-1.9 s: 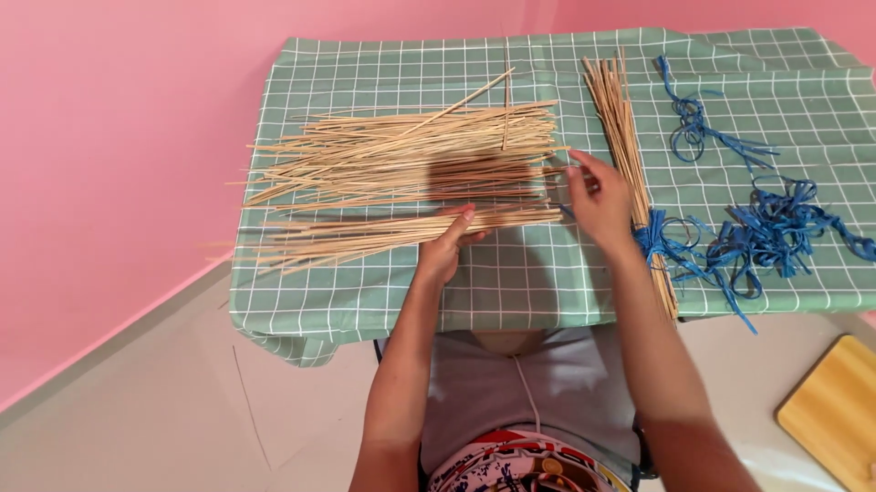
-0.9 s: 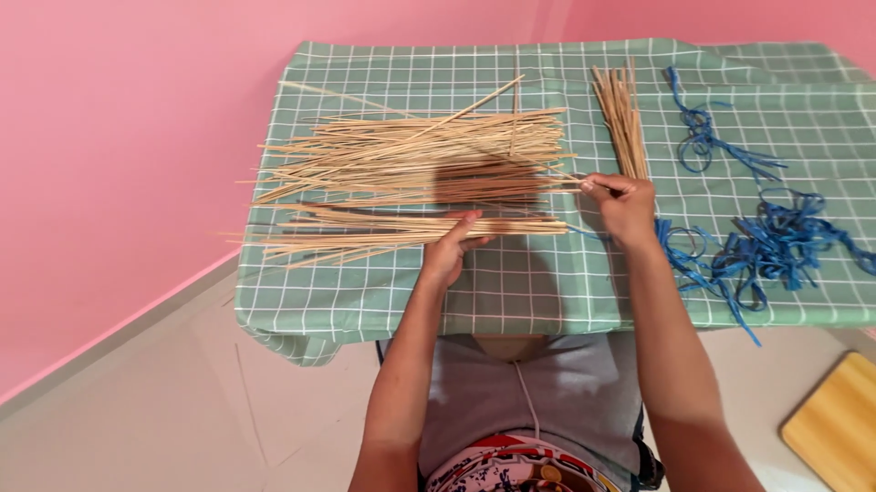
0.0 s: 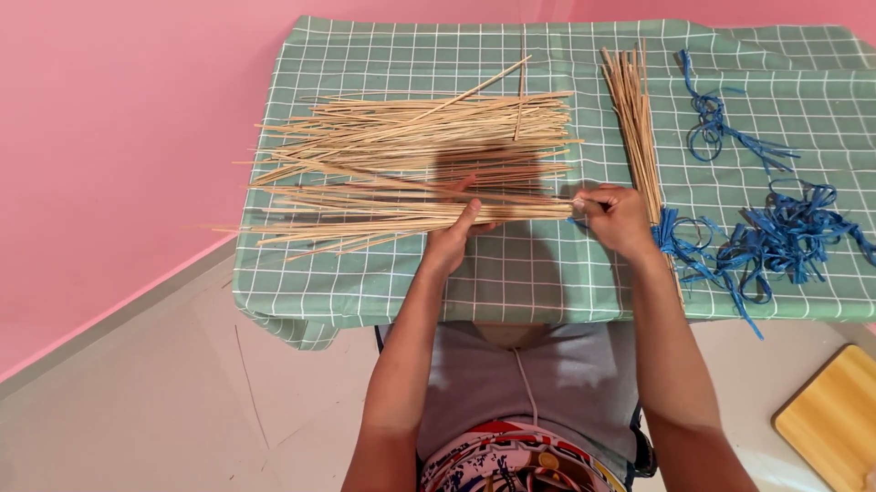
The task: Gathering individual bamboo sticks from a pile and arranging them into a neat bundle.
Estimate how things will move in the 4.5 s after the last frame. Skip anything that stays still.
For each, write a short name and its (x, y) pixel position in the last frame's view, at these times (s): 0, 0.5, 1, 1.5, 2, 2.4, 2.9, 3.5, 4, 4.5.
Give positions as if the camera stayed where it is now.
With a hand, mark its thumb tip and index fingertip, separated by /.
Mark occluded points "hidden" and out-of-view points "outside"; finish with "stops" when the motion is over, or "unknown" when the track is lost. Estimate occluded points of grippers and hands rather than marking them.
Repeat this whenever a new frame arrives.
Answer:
left hand: (479, 199)/(472, 177) (465, 197)/(470, 194) (469, 198)/(473, 191) (464, 197)/(469, 193) (464, 198)/(468, 197) (466, 198)/(470, 197) (467, 200)/(474, 199) (459, 196)/(468, 196) (457, 193)/(460, 195) (455, 191)/(457, 195)
right hand: (577, 205)/(573, 199) (585, 199)/(586, 191) (567, 203)/(566, 198) (601, 209)/(633, 187) (573, 220)/(587, 195) (575, 212)/(594, 194) (580, 211)/(593, 196) (568, 212)/(585, 194) (565, 215)/(572, 197) (570, 215)/(585, 194)

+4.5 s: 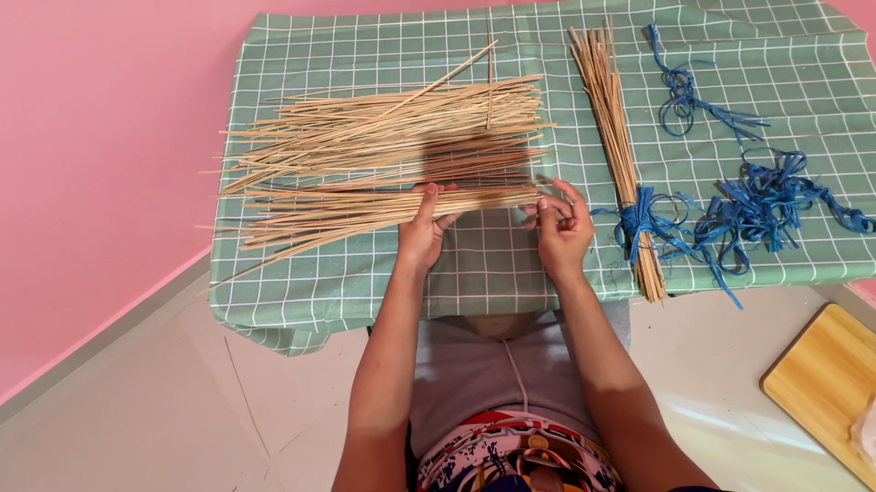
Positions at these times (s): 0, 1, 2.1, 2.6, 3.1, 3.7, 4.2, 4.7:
untied bundle of bamboo sticks: (391, 209) (385, 207) (403, 187) (409, 205) (436, 209) (414, 214) (398, 226) (399, 223)
left hand: (429, 186)/(432, 189) (437, 186)/(434, 192) (476, 203)/(452, 173) (390, 166)/(398, 208) (429, 186)/(432, 207) (454, 211)/(450, 170) (455, 213)/(467, 210) (439, 210)/(453, 210)
right hand: (545, 201)/(558, 179) (469, 209)/(457, 174) (495, 209)/(510, 207) (501, 192)/(519, 202) (517, 172)/(534, 184) (508, 190)/(516, 202) (493, 227)/(500, 215) (507, 186)/(507, 160)

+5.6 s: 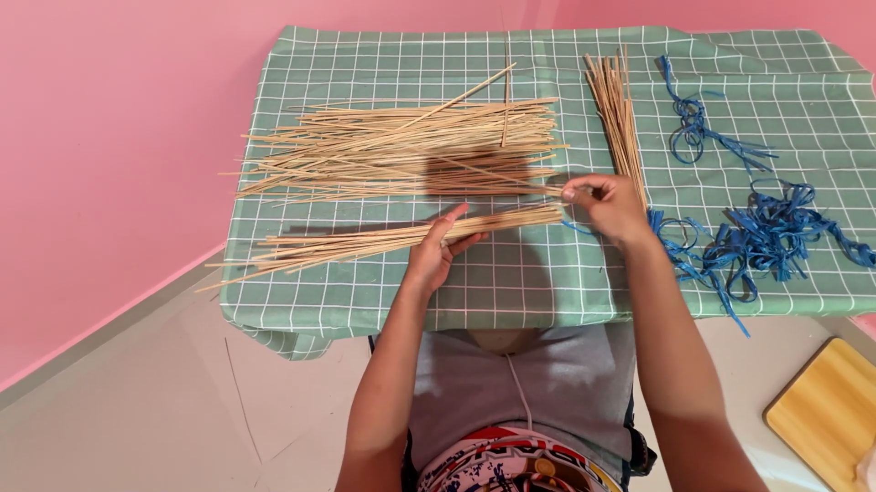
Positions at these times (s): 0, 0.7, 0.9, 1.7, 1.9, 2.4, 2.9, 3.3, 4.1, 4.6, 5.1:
thin bamboo stick: hidden hidden hidden hidden hidden hidden (423, 193) (421, 192) (420, 218) (418, 215) hidden
right hand: (566, 200)/(564, 192) (535, 216)/(528, 211) (535, 217)/(529, 209) (560, 233)/(565, 214) (564, 234)/(571, 214) (602, 206)/(599, 192) (542, 190)/(539, 185) (540, 193)/(540, 193) (559, 218)/(555, 219) (557, 223)/(550, 226) (569, 223)/(596, 199)

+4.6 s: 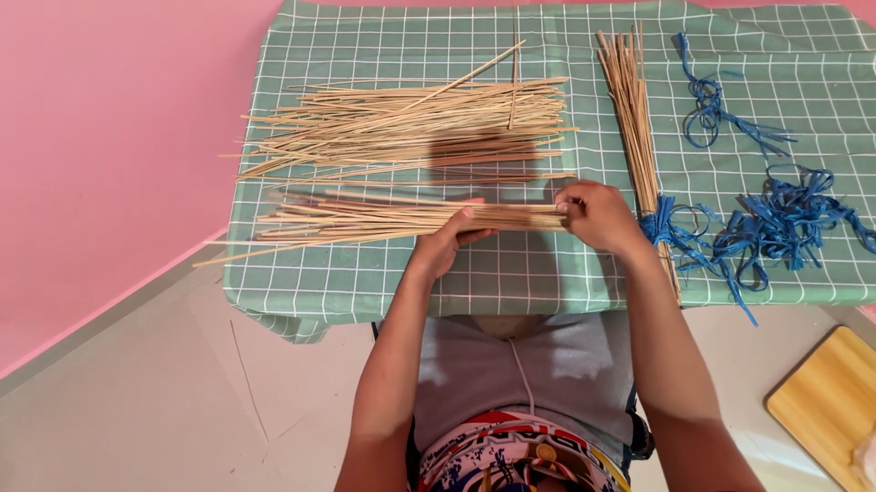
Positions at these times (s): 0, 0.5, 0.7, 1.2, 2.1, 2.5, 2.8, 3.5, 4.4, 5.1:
thin bamboo stick: hidden hidden hidden hidden (419, 184) (431, 174) (442, 180) (435, 190) hidden hidden
left hand: (470, 211)/(480, 200) (450, 201)/(463, 197) (450, 201)/(463, 196) (450, 202)/(461, 199) (455, 205)/(463, 202) (454, 204)/(465, 202) (456, 203)/(468, 191) (452, 201)/(465, 193) stops
right hand: (564, 208)/(558, 211) (577, 209)/(605, 184) (560, 221)/(592, 191) (572, 209)/(576, 196) (551, 183)/(551, 162) (574, 169)/(570, 169) (584, 186)/(577, 181) (564, 196)/(566, 179) (589, 213)/(585, 202) (607, 191)/(604, 190)

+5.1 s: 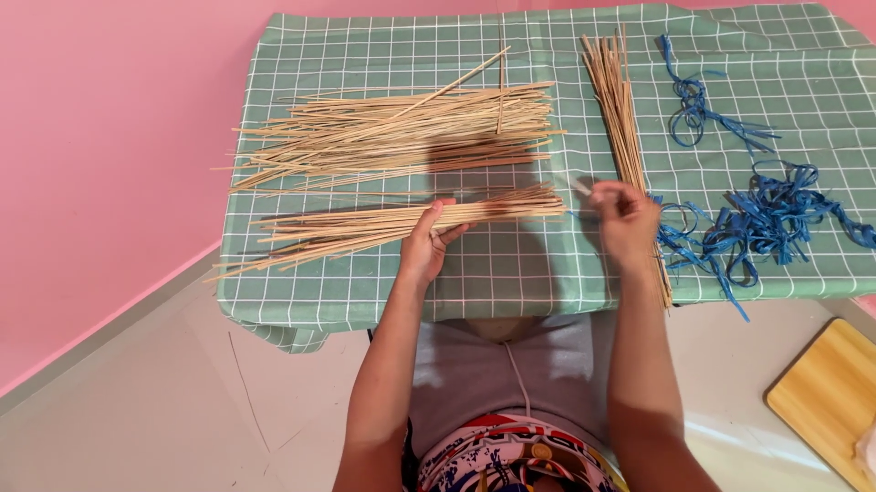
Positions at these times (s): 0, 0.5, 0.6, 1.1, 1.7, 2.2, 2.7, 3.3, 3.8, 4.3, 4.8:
thin bamboo stick: hidden hidden hidden hidden hidden hidden (413, 172) (420, 208) (418, 209) (418, 209) hidden
left hand: (439, 205)/(450, 200) (447, 207)/(458, 194) (447, 207)/(458, 194) (445, 207)/(456, 200) (448, 210)/(459, 207) (447, 211)/(459, 208) (447, 212)/(459, 208) (451, 211)/(462, 204) (451, 211)/(460, 203) (456, 212)/(463, 205) (449, 207)/(457, 205)
right hand: (595, 191)/(592, 190) (559, 199)/(547, 202) (551, 200)/(538, 205) (555, 206)/(564, 187) (533, 187)/(530, 173) (511, 193)/(514, 184) (542, 177)/(538, 172) (552, 210)/(548, 211) (554, 213)/(550, 211) (561, 216)/(553, 215) (561, 212)/(552, 207)

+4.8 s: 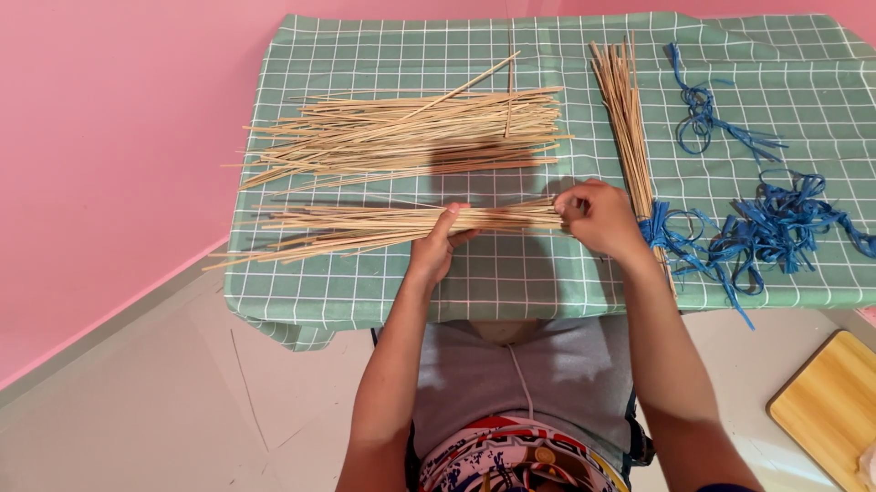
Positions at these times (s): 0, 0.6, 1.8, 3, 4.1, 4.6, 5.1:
thin bamboo stick: hidden hidden hidden (409, 175) (414, 212) hidden hidden
left hand: (455, 207)/(463, 205) (452, 209)/(458, 208) (452, 207)/(455, 214) (450, 207)/(452, 215) (447, 206)/(449, 189) (447, 205)/(456, 204) (448, 206)/(455, 196)
right hand: (567, 214)/(558, 209) (484, 226)/(494, 208) (501, 228)/(509, 234) (530, 181)/(529, 175) (547, 218)/(543, 215) (530, 185)/(529, 175) (560, 176)/(553, 171)

